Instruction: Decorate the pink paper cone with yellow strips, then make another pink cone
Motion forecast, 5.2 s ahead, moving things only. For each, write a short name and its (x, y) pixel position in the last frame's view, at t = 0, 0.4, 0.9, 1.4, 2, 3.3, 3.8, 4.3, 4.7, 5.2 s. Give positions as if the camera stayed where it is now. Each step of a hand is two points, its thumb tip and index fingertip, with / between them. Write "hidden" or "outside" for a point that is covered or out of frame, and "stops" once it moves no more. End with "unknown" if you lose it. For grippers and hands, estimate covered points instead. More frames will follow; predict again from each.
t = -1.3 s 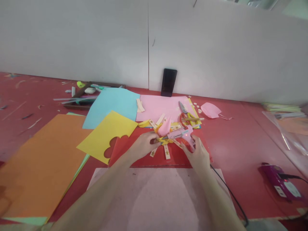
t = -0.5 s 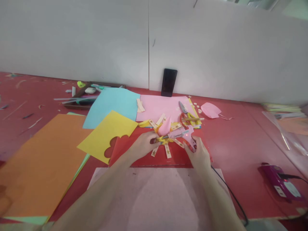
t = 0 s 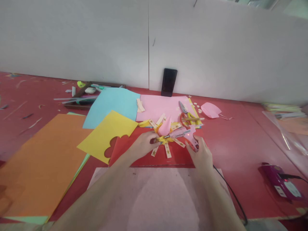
pink hot glue gun: (186, 133) (188, 133) (189, 132) (190, 132) (208, 132) (219, 139) stops
right hand: (188, 143)/(193, 137) (190, 143)/(194, 137) (191, 143)/(195, 136) (191, 143)/(196, 137) (203, 140)/(210, 139) (173, 140)/(172, 138) (172, 140)/(172, 141) (173, 139)/(173, 140) (173, 138)/(173, 140) (172, 139)/(171, 137)

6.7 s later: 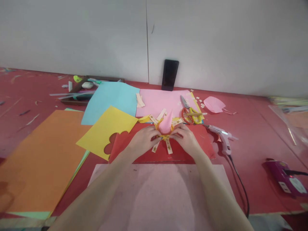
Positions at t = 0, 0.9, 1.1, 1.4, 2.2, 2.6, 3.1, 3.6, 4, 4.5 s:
yellow patterned strip: (165, 137) (164, 137) (165, 137) (165, 136) (165, 136) (164, 137) (165, 137) (164, 133) (164, 130) (163, 130)
left hand: (161, 138)/(160, 138) (161, 137)/(158, 139) (161, 137)/(160, 138) (162, 137)/(161, 135) (162, 137)/(160, 136) (162, 137)/(161, 138) (162, 137)/(161, 138) (159, 130)/(157, 126) (163, 134)/(162, 136) (162, 131)/(161, 134)

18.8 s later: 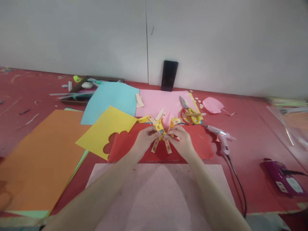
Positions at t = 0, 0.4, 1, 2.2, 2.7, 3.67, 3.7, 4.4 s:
yellow patterned strip: (160, 129) (160, 129) (162, 130) (166, 130) (167, 128) (169, 130) stops
left hand: (163, 132)/(162, 133) (162, 132)/(161, 135) (159, 129)/(160, 134) (159, 132)/(159, 134) (161, 132)/(161, 133) (163, 137)/(163, 138) (163, 137)/(163, 138) (166, 139)/(165, 140)
right hand: (166, 136)/(166, 137) (166, 136)/(166, 138) (167, 135)/(167, 137) (178, 128)/(177, 125) (169, 132)/(168, 137) (168, 133)/(168, 137) (169, 133)/(168, 138) (169, 136)/(170, 138)

